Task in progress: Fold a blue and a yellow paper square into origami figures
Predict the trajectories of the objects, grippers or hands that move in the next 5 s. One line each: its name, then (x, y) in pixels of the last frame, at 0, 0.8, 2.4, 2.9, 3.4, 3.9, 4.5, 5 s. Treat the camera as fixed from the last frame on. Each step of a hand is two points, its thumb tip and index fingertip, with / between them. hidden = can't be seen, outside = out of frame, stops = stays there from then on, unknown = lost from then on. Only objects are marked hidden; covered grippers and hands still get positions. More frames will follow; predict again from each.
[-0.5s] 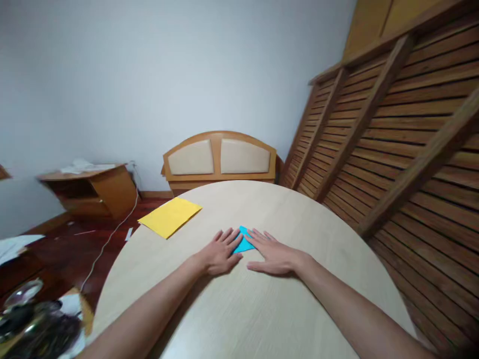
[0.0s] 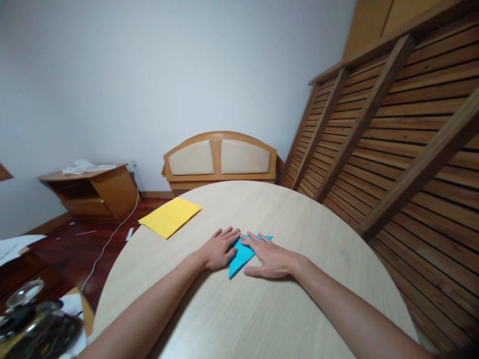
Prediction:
blue origami paper: (244, 252) (239, 246) (241, 238) (242, 238) (242, 239) (244, 241) (240, 233) (247, 240)
left hand: (237, 250)/(243, 234) (233, 243)/(244, 237) (240, 251)/(244, 246) (239, 251)/(243, 245) (235, 243)/(240, 243) (241, 240)/(245, 239) (244, 231)/(234, 214) (237, 235)/(234, 215)
right hand: (244, 275)/(239, 238) (247, 269)/(240, 244) (247, 246)/(245, 247) (246, 245)/(247, 247) (246, 241)/(246, 243) (247, 239)/(246, 240) (252, 231)/(249, 232) (256, 228)/(253, 228)

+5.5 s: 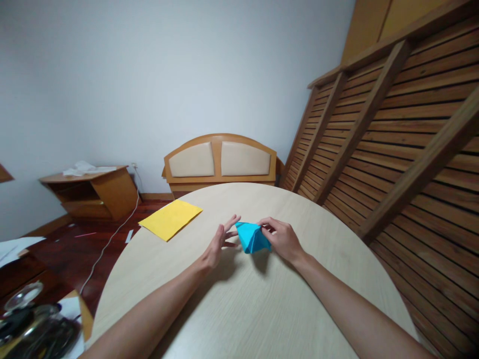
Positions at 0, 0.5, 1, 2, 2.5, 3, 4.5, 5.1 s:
blue origami paper: (252, 237) (252, 241) (253, 244) (255, 250) (252, 248) (246, 253) (246, 247) (247, 249)
left hand: (226, 224)/(241, 218) (237, 226)/(237, 232) (242, 232)/(239, 241) (242, 232)/(238, 239) (244, 235)/(240, 238) (242, 235)/(239, 240) (245, 258)/(252, 247) (245, 266)/(250, 249)
right hand: (262, 228)/(257, 228) (262, 229)/(256, 228) (262, 230)/(256, 229) (259, 229)/(254, 225) (254, 222)/(251, 224) (245, 241)/(246, 241) (249, 246)/(243, 239) (256, 263)/(247, 245)

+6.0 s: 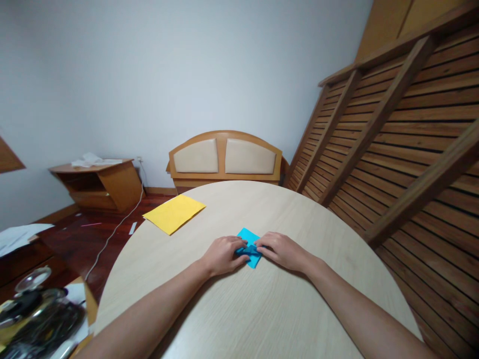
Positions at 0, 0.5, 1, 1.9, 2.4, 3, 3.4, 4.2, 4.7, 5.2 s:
left hand: (249, 260)/(250, 253) (248, 248)/(245, 253) (239, 243)/(240, 236) (239, 247)/(247, 241) (240, 253)/(249, 239) (244, 249)/(249, 238) (230, 246)/(240, 232) (244, 264)/(251, 246) stops
right hand: (256, 250)/(254, 251) (256, 251)/(256, 253) (257, 241)/(256, 244) (255, 238)/(251, 234) (252, 246)/(245, 238) (251, 255)/(244, 248) (251, 267)/(244, 241) (272, 256)/(256, 241) (261, 252)/(253, 246) (258, 252)/(254, 250)

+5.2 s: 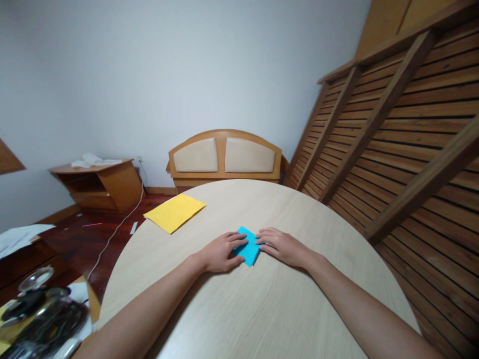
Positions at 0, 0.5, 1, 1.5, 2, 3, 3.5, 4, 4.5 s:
right hand: (259, 249)/(254, 247) (255, 260)/(251, 255) (251, 261)/(252, 255) (250, 262)/(251, 253) (253, 261)/(250, 253) (251, 265)/(252, 265) (250, 258)/(249, 258) (259, 255)/(256, 249) (255, 244)/(248, 233)

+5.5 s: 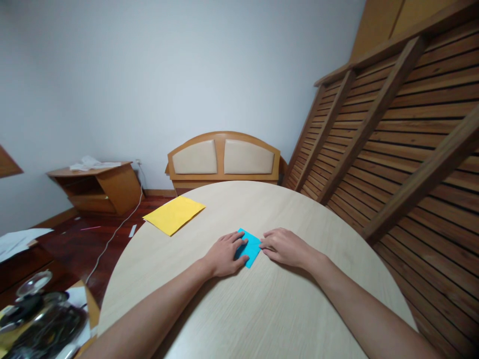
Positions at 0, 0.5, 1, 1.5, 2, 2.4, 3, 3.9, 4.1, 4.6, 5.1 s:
blue origami paper: (249, 247) (247, 250) (248, 244) (246, 234) (247, 236) stops
left hand: (249, 259)/(249, 242) (244, 265)/(248, 243) (245, 252)/(246, 250) (239, 230)/(237, 238) (235, 226)/(238, 225) (236, 228)/(237, 228) (241, 234)/(241, 232) (249, 233)/(246, 238) (247, 232)/(243, 237) (249, 237)/(242, 242) (247, 233)/(240, 241)
right hand: (264, 251)/(261, 253) (257, 262)/(255, 250) (259, 248)/(257, 249) (261, 230)/(258, 229) (265, 232)/(257, 229) (261, 236)/(252, 234) (255, 235)/(253, 236) (252, 233)/(251, 224) (250, 234)/(249, 231) (250, 237)/(249, 235) (255, 234)/(253, 231)

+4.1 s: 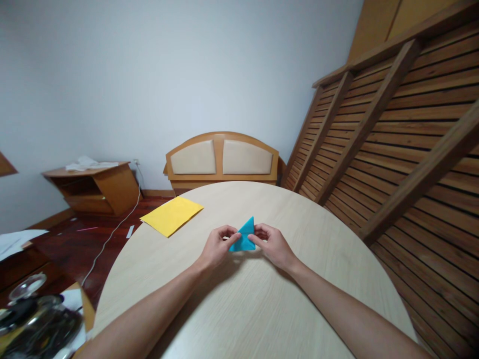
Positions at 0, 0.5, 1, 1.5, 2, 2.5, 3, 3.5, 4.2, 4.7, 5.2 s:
left hand: (245, 234)/(241, 238) (246, 238)/(239, 243) (244, 235)/(237, 242) (246, 236)/(239, 243) (249, 236)/(245, 239) (248, 238)/(250, 227) (249, 242)/(250, 227) (248, 242)/(250, 227) (246, 242)/(246, 225) (247, 241)/(247, 225) (250, 246)/(248, 227)
right hand: (248, 235)/(246, 232) (247, 239)/(246, 236) (253, 235)/(250, 233) (250, 236)/(250, 233) (248, 239)/(246, 236) (244, 241)/(247, 223) (246, 247)/(247, 225) (246, 246)/(246, 225) (251, 244)/(244, 222) stops

